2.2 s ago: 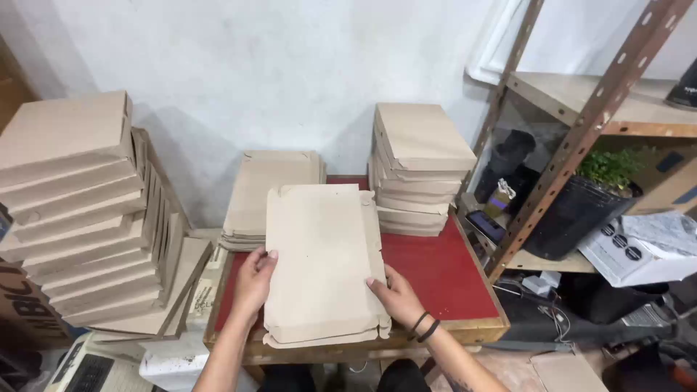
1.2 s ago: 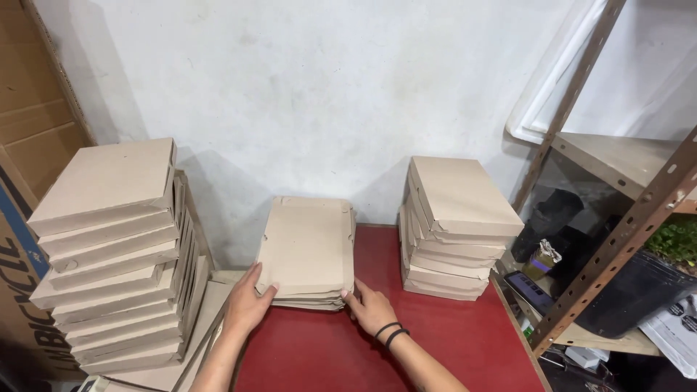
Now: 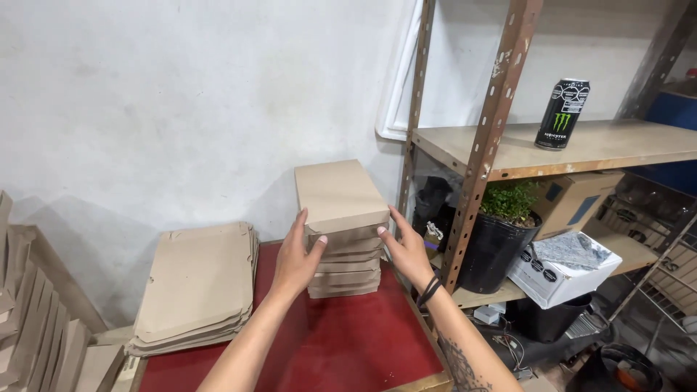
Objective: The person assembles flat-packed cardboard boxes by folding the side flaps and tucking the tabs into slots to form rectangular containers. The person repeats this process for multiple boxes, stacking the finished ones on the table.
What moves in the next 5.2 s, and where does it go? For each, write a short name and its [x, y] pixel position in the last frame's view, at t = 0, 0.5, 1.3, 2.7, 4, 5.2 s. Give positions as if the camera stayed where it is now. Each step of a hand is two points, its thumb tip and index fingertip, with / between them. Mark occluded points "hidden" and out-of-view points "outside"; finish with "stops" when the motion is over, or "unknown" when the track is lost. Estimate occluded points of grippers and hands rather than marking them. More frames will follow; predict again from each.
notched cardboard box lid: [340, 196] [288, 256] [293, 281] [291, 281] [314, 294] [307, 332]
cardboard box base tray: hidden hidden hidden hidden [246, 297] [215, 284]
left hand: [325, 238]/[304, 210] [286, 328]/[266, 307] [304, 343]/[297, 309] [306, 344]/[288, 304] [218, 330]/[196, 308] [292, 391]/[290, 369]
right hand: [378, 231]/[387, 207] [320, 277]/[311, 247] [306, 341]/[297, 328] [289, 340]/[295, 305] [345, 321]/[344, 306] [380, 368]/[380, 363]

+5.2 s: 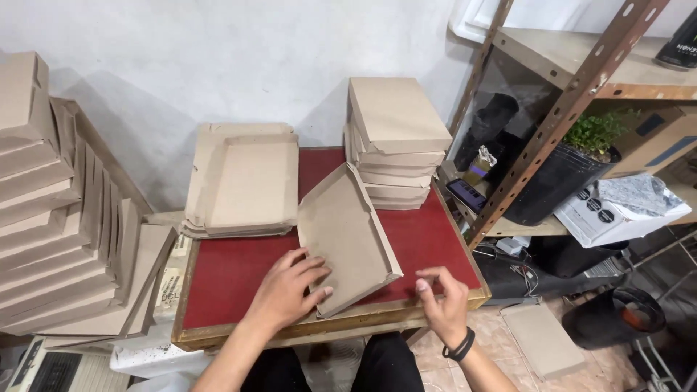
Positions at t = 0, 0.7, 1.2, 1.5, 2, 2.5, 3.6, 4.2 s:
notched cardboard box lid: [346, 240] [350, 281] [362, 301] [363, 305] [363, 308] [377, 309] [395, 300] [396, 301]
left hand: [331, 289]/[328, 269] [319, 284]/[323, 269] [331, 253]/[333, 228] [334, 251]/[334, 229] [339, 257]/[339, 225] [327, 270]/[312, 250] [347, 263]/[355, 233] [356, 266]/[360, 233]
right hand: [421, 280]/[418, 276] [389, 251]/[381, 239] [388, 246]/[383, 235] [357, 237]/[347, 229] [355, 240]/[343, 235] [363, 245]/[363, 241] [375, 245]/[363, 238] [373, 248]/[365, 245]

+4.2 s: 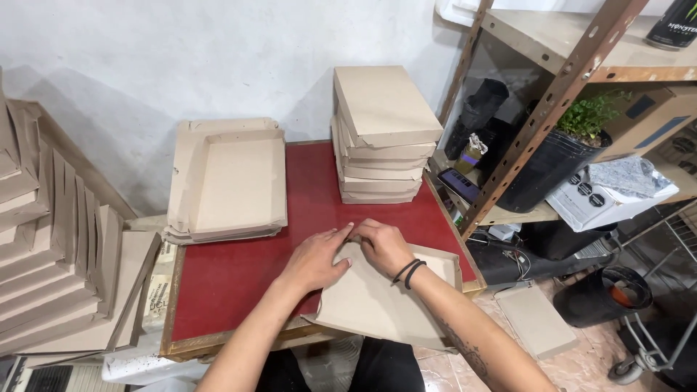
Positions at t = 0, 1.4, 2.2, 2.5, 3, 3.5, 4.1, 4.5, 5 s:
notched cardboard box lid: [389, 294] [385, 293] [383, 295] [383, 297] [384, 295] [383, 297] [365, 295] [371, 297] [370, 306]
left hand: [346, 261]/[349, 227] [343, 266]/[346, 228] [342, 266]/[343, 227] [340, 265]/[344, 230] [341, 265]/[343, 228] [335, 268]/[329, 231] [328, 268]/[342, 235] [338, 257]/[342, 244] [337, 267]/[341, 250]
right hand: [363, 241]/[355, 239] [361, 242]/[353, 239] [361, 239]/[350, 234] [360, 236]/[352, 232] [360, 237]/[353, 233] [363, 239]/[356, 236] [345, 283]/[335, 269] [342, 282]/[332, 282] [357, 233]/[348, 224]

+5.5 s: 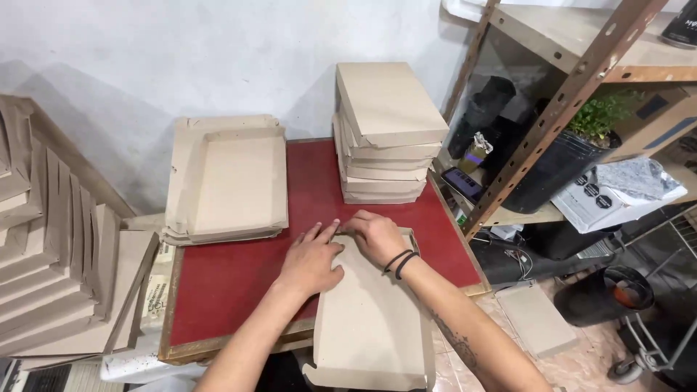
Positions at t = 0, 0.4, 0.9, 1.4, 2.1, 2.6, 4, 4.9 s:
notched cardboard box lid: [371, 307] [367, 306] [383, 305] [379, 307] [381, 310] [381, 309] [376, 305] [373, 274]
left hand: [339, 270]/[341, 250] [339, 273]/[338, 250] [343, 250]/[348, 226] [342, 252]/[347, 221] [343, 259]/[351, 228] [338, 260]/[340, 227] [332, 274]/[329, 233] [342, 259]/[326, 235]
right hand: [357, 233]/[347, 229] [356, 234]/[357, 234] [342, 286]/[332, 280] [366, 239]/[353, 230] [364, 237]/[355, 234] [369, 238]/[359, 235] [356, 257]/[341, 241] [352, 262]/[349, 241]

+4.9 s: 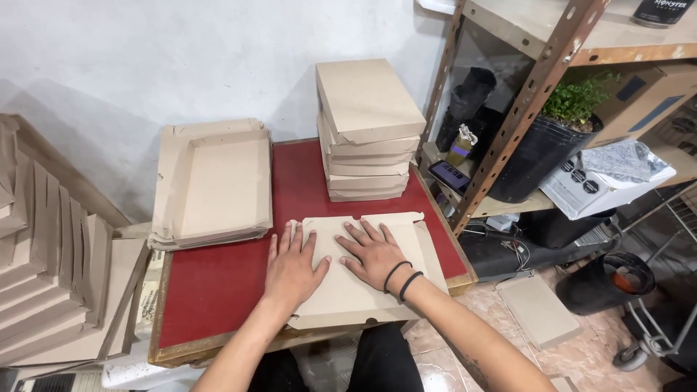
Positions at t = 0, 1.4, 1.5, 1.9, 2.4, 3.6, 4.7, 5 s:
notched cardboard box lid: [363, 271] [346, 301] [346, 297] [346, 291] [318, 285] [339, 209] stops
cardboard box base tray: [223, 184] [223, 184] [223, 184] [223, 184] [223, 184] [340, 277] [353, 303] [352, 302]
left hand: [329, 257]/[313, 235] [354, 284]/[349, 253] [353, 284]/[349, 254] [356, 280]/[352, 251] [321, 249]/[320, 241] [385, 356]/[387, 327] [329, 267]/[314, 231] [328, 266]/[311, 230]
right hand: [340, 260]/[337, 239] [360, 229]/[359, 219] [381, 213]/[381, 206] [373, 217]/[378, 193] [346, 246]/[342, 234] [377, 234]/[367, 218] [335, 233]/[322, 235] [334, 237]/[322, 238]

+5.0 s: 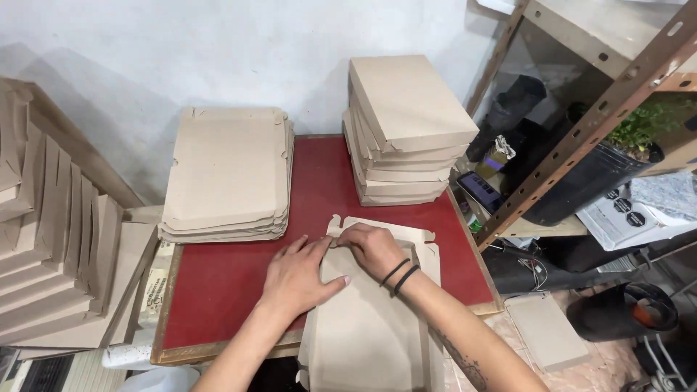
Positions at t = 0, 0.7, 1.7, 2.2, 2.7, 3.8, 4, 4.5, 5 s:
notched cardboard box lid: [405, 233] [405, 233] [373, 242] [344, 233] [349, 235] [310, 390] outside [291, 376] [285, 373]
cardboard box base tray: [367, 319] [366, 319] [382, 306] [385, 308] [386, 308] [378, 297] [368, 310] [368, 321] [364, 323]
left hand: [345, 278]/[330, 236] [334, 283]/[309, 243] [346, 261]/[347, 228] [346, 272]/[343, 235] [345, 272]/[345, 237] [333, 283]/[316, 253] [349, 261]/[353, 229] stops
right hand: [352, 244]/[339, 244] [349, 246]/[336, 247] [361, 272]/[354, 263] [374, 245]/[357, 237] [370, 247]/[356, 241] [360, 285]/[354, 272] [356, 303]/[341, 295] [371, 249]/[363, 240] [375, 241]/[363, 234]

